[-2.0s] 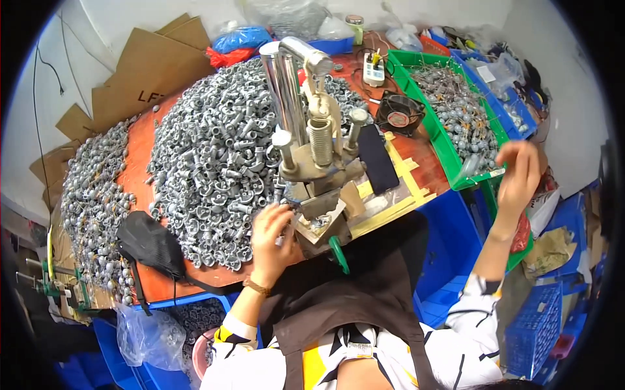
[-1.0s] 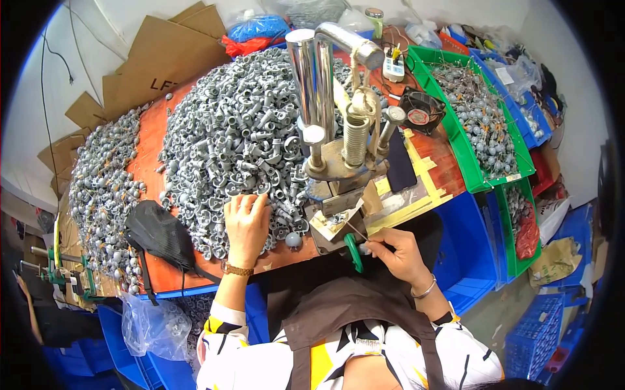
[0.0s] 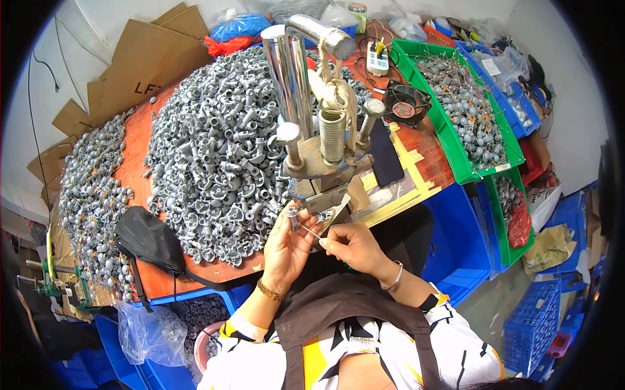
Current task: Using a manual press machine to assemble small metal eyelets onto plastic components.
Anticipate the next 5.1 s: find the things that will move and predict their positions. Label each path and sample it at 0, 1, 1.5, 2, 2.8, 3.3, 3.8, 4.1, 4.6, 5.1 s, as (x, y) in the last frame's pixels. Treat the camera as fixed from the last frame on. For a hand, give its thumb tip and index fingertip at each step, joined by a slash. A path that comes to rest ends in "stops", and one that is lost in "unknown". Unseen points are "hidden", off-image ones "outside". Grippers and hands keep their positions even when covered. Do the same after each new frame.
press lever with red knob: (315, 84) (315, 84) (315, 84) (315, 84) hidden hidden hidden hidden (409, 248) (332, 104)
wire with grey ball: (314, 235) (319, 242) (313, 240) (331, 250) hidden hidden hidden (347, 230) stops
grey plastic elbow housing: (293, 216) (298, 224) (296, 226) (310, 227) (331, 230) (330, 230) (319, 218) (318, 216) (319, 219) (329, 221)
left hand: (284, 219)/(295, 201) (295, 228)/(303, 209) (289, 229)/(298, 206) (321, 253)/(328, 240) (324, 246)/(318, 227) (325, 246)/(322, 230) (317, 224)/(309, 216) (318, 224)/(313, 216) (318, 226)/(312, 219) (291, 211)/(284, 193)
right hand: (323, 242)/(337, 251) (324, 250)/(335, 260) (319, 249)/(328, 259) (333, 237)/(326, 239) (324, 232)/(328, 223) (324, 237)/(326, 228) (329, 224)/(331, 211) (367, 169)/(364, 161) (381, 249)/(396, 236) (335, 228)/(343, 216)

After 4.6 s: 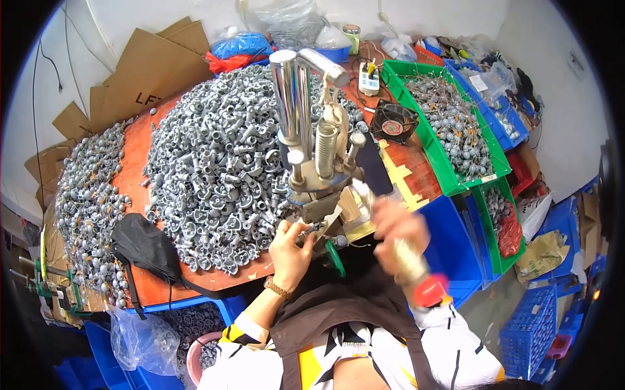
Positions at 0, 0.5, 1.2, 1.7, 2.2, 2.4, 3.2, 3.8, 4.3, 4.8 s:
press lever with red knob: (400, 249) (325, 115) stops
large green tray of wired parts: (447, 124) (447, 124) (447, 124) (447, 124) (447, 124) (447, 124) (448, 124) (450, 127) (444, 132) (441, 135)
wire with grey ball: (340, 241) (342, 237) (448, 252) hidden hidden hidden hidden hidden hidden hidden
left hand: (313, 235)/(308, 229) (289, 220)/(282, 201) (251, 182)/(252, 165) (291, 233)/(288, 224) (305, 236)/(313, 220) (325, 242)/(333, 225) (313, 248)/(323, 237) (299, 237)/(298, 227) (299, 235)/(302, 222) (307, 235)/(309, 221)
right hand: (374, 251)/(388, 238) (330, 236)/(338, 225) (468, 213)/(469, 214) (473, 120)/(472, 129) (468, 145)/(475, 141) (473, 146)/(479, 142) (493, 154)/(491, 153) (463, 156)/(468, 143) (474, 139)/(480, 144) (477, 117)/(480, 123)

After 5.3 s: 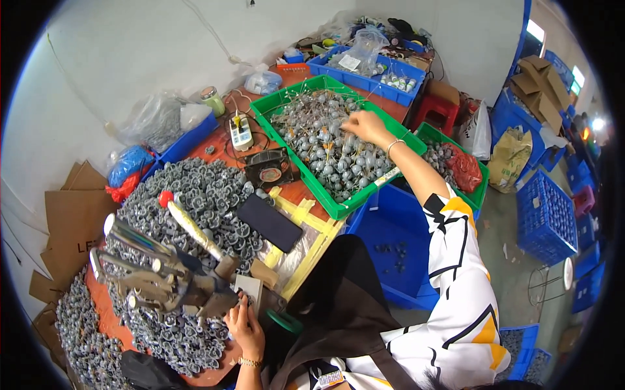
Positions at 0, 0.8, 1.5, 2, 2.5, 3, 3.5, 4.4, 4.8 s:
press lever with red knob: (190, 227) (190, 227) (190, 227) (190, 227) (190, 227) (190, 227) (196, 223) (206, 216) (274, 318)
wire with grey ball: hidden hidden (306, 290) (267, 323) (258, 320) (264, 328) hidden hidden hidden
grey plastic elbow housing: hidden hidden hidden (237, 315) (244, 317) (253, 321) (261, 326) (251, 301) (252, 304)
left hand: (251, 310)/(248, 298) (221, 338)/(210, 329) (211, 325)/(200, 315) (237, 321)/(235, 309) (250, 324)/(240, 308) (274, 335)/(270, 327) (266, 329)/(255, 323) (255, 311)/(249, 304) (256, 313)/(249, 308)
right hand: (346, 117)/(356, 120) (383, 49)/(377, 48) (344, 273)/(341, 272) (278, 325)/(285, 327) (267, 323)/(276, 329) (267, 315)/(264, 319) (260, 319)/(260, 315) (212, 210)/(201, 202) (267, 317)/(264, 295)

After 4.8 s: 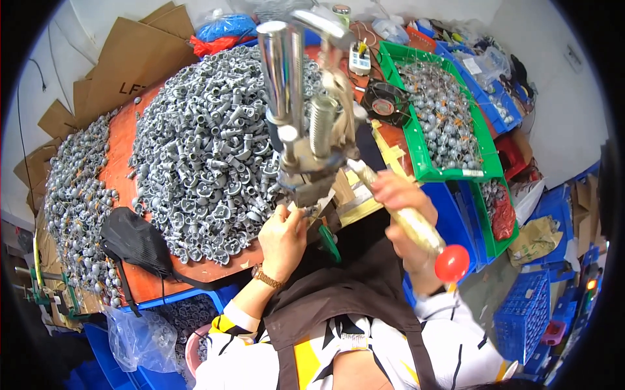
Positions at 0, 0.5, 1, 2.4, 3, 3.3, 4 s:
press lever with red knob: (410, 222) (381, 235) hidden (311, 90) stops
wire with grey ball: hidden hidden hidden (470, 81) (376, 253) (370, 236) (314, 227)
left hand: (306, 222)/(304, 214) (305, 221)/(304, 212) (255, 228)/(256, 219) (278, 223)/(273, 208) (313, 221)/(302, 202) (272, 199)/(269, 192) (283, 220)/(284, 204)
right hand: (386, 221)/(393, 197) (359, 242)/(371, 234) (313, 225)/(318, 216) (500, 86)/(492, 80) (381, 246)/(382, 246) (369, 240)/(372, 244) (321, 230)/(326, 241)

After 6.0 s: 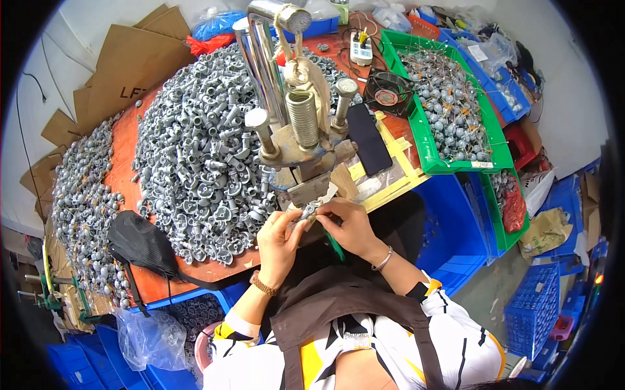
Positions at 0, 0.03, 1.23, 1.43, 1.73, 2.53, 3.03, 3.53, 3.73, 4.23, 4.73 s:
press lever with red knob: hidden hidden (400, 237) (309, 83) stops
wire with grey ball: hidden hidden hidden hidden hidden hidden hidden (431, 192) (358, 233) (308, 224) (307, 228)
grey plastic elbow housing: hidden hidden hidden hidden hidden hidden hidden hidden hidden (285, 211) (298, 221)
left hand: (305, 222)/(300, 213) (306, 222)/(301, 213) (304, 219)/(298, 208) (278, 228)/(267, 213) (272, 244)/(269, 232) (271, 245)/(268, 237) (305, 216)/(298, 217) (274, 217)/(269, 203) (274, 209)/(266, 199) (277, 217)/(277, 212) (301, 230)/(296, 228)
right hand: (322, 218)/(322, 211) (321, 217)/(322, 211) (365, 254)/(379, 223) (349, 198)/(354, 193) (322, 221)/(326, 215) (465, 153)/(466, 155) (502, 70)/(499, 73) (543, 207)/(520, 205) (436, 218)/(446, 212) (319, 230)/(324, 233) (313, 229)/(320, 236)

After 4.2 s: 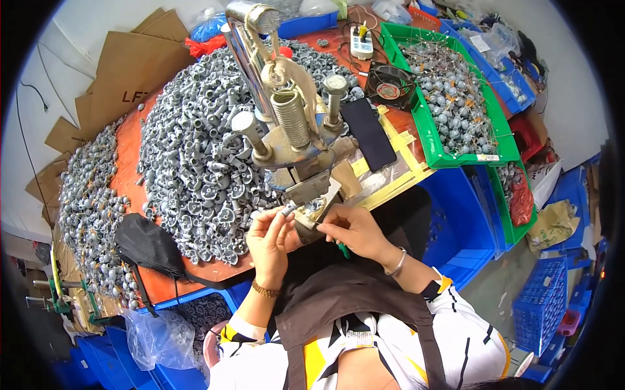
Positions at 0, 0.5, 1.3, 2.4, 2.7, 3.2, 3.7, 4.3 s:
press lever with red knob: (298, 78) (298, 78) (298, 78) (298, 78) (298, 78) (298, 78) (298, 78) (400, 237)
grey plastic elbow housing: (288, 210) (301, 219) (309, 231) hidden hidden (308, 207) stops
left hand: (280, 216)/(279, 210) (304, 228)/(299, 226) (309, 234)/(311, 230) (274, 226)/(281, 223) (311, 235)/(303, 219) (306, 215)/(297, 209) (307, 218)/(304, 208) (309, 219)/(305, 209)
right hand: (321, 228)/(327, 230) (315, 227)/(323, 234) (318, 227)/(323, 237) (325, 228)/(323, 214) (332, 227)/(325, 213) (317, 215)/(324, 214) (351, 147)/(346, 142) (364, 254)/(382, 228)

